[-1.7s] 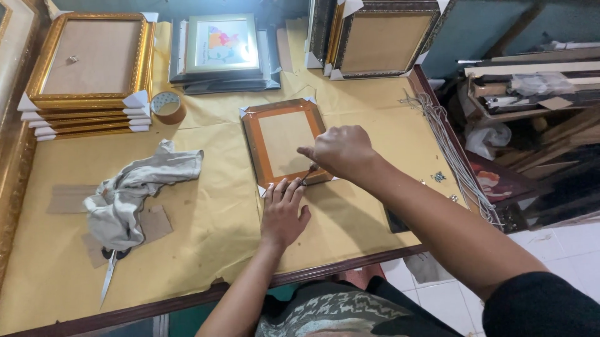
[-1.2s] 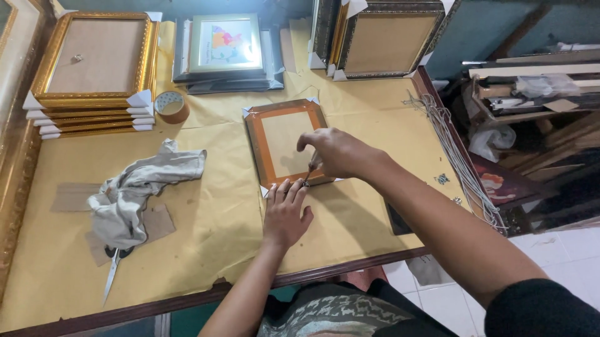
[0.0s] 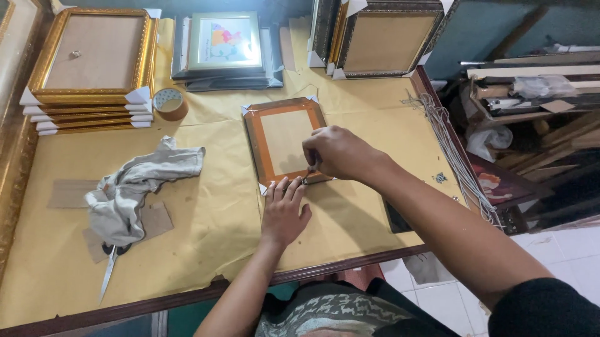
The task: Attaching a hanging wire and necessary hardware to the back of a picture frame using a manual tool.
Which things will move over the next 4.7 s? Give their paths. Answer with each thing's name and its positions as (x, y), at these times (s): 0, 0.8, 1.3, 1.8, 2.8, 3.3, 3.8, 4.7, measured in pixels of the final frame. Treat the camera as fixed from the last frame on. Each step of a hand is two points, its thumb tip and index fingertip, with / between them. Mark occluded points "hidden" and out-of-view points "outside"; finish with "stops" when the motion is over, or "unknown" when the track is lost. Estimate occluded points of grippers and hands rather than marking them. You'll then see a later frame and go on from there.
right hand: (314, 163)/(313, 164) (309, 163)/(317, 155) (313, 164)/(313, 153) (323, 159)/(306, 163) (312, 167)/(299, 146) (309, 162)/(311, 156) (318, 151)/(320, 148) (320, 162)/(315, 169)

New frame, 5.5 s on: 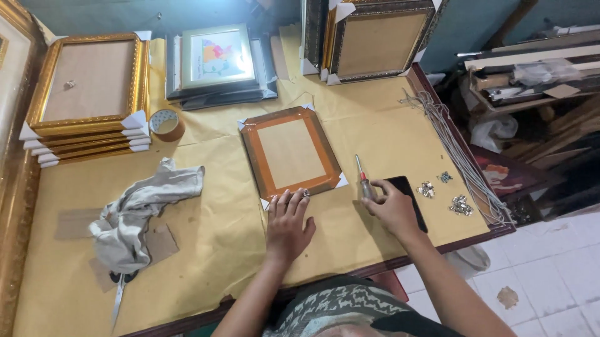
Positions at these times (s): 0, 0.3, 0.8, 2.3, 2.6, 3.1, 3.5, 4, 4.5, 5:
small metal hanger: (307, 193) (307, 193) hidden (326, 198) (324, 197) (338, 187) (428, 177) (438, 181) hidden hidden
left hand: (309, 220)/(308, 199) (310, 219)/(308, 198) (310, 219)/(306, 201) (325, 200)/(324, 201) (327, 200)/(327, 201) (340, 191)/(340, 192) (427, 179)/(429, 175) (435, 185)/(439, 179) (388, 184)/(390, 177) (260, 199)/(241, 189)
right hand: (364, 200)/(372, 185) (345, 196)/(356, 185) (303, 185)/(312, 192) (464, 180)/(463, 181) (459, 175)/(457, 171) (473, 170)/(466, 167) (463, 173)/(463, 168) (460, 177)/(461, 170) (463, 171)/(461, 165) (336, 182)/(338, 160)

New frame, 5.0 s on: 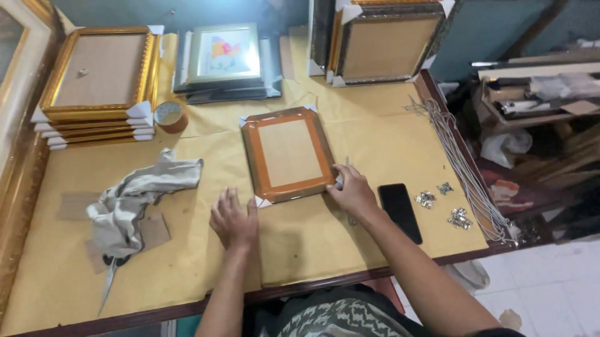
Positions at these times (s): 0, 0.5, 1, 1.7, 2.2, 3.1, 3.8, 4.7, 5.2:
small dark picture frame with taped back: (289, 154) (284, 156) (310, 131) (404, 103) (385, 57) (386, 52) stops
left hand: (252, 200)/(235, 188) (257, 207)/(247, 193) (332, 173)/(334, 163) (363, 112)/(356, 97) (365, 71)/(339, 59) (332, 133)/(326, 119) (263, 206)/(253, 184) (74, 149)/(84, 140) (87, 137)/(102, 133)
right hand: (329, 188)/(333, 167) (315, 191)/(327, 168) (344, 171)/(341, 154) (447, 103)/(456, 91) (422, 58)/(439, 47) (409, 73)/(424, 56) (304, 193)/(305, 173) (150, 104)/(148, 109) (125, 90)/(128, 96)

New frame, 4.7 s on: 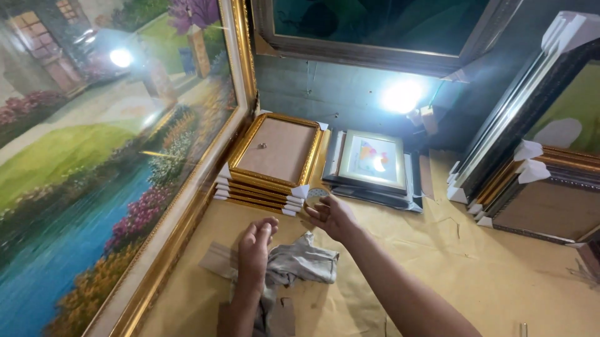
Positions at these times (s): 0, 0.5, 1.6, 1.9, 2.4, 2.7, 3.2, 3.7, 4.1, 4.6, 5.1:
gold picture frame with white corner protectors: (276, 150) (275, 145) (439, 307) (497, 329) (483, 327) (440, 327) (433, 328) stops
small metal hanger: (262, 146) (262, 146) (262, 146) (342, 210) (494, 331) (435, 319) (417, 310) (435, 317) (441, 322) (442, 333) outside
left hand: (267, 228)/(275, 221) (272, 216)/(280, 214) (406, 310)/(401, 309) (474, 328)/(462, 329) (478, 324)/(462, 325) (428, 326)/(411, 325) outside outside outside outside outside
right hand: (321, 197)/(315, 200) (298, 176)/(299, 181) outside/(454, 312) outside outside outside outside outside/(489, 333) outside/(484, 332) outside outside

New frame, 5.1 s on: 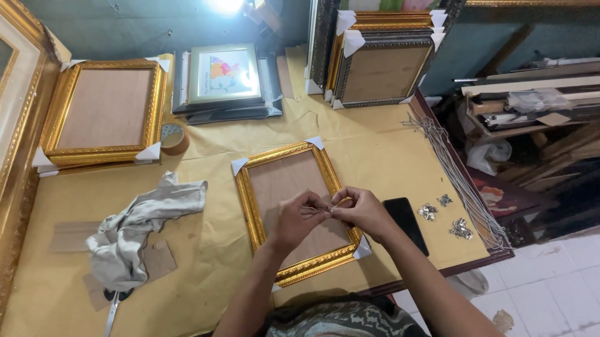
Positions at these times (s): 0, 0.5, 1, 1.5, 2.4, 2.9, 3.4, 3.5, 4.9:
screwdriver with red and clear handle: (359, 233) (359, 233) (359, 233) (359, 233) (359, 233) (359, 233) (359, 233) (359, 233) (351, 206)
gold picture frame with white corner protectors: (296, 209) (296, 209) (296, 209) (296, 209) (296, 209) (299, 208) (224, 207) (216, 217) (288, 188)
small metal hanger: (329, 211) (325, 199) (386, 200) (453, 204) hidden hidden hidden hidden hidden
left hand: (322, 214)/(318, 204) (328, 201)/(312, 197) (389, 203)/(378, 196) (456, 212)/(450, 201) (400, 197)/(399, 192) (252, 223)/(237, 221) (179, 172)/(203, 168) (184, 166)/(174, 176) (312, 239)/(313, 209)
right hand: (329, 215)/(334, 205) (342, 209)/(348, 201) (446, 201)/(446, 195) (457, 201)/(457, 192) (447, 188)/(442, 182) (350, 198)/(348, 189) (291, 179)/(286, 166) (310, 193)/(309, 178) (358, 229)/(357, 209)

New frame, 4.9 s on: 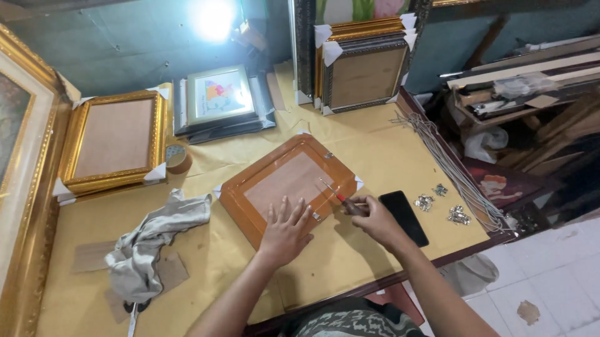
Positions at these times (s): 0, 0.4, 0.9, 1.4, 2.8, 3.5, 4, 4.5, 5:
screwdriver with red and clear handle: (343, 200) (327, 196) (313, 194) (310, 196) (309, 199) (301, 204) stops
left hand: (312, 237)/(310, 208) (293, 236)/(294, 216) (296, 233)/(298, 222) stops
right hand: (352, 222)/(350, 203) (337, 202)/(330, 189) (315, 200)/(312, 190) (312, 202)/(309, 191) (303, 198)/(322, 194) (313, 201)/(305, 213) (290, 184)/(305, 183) (312, 195)/(303, 212) (301, 189)/(307, 184)

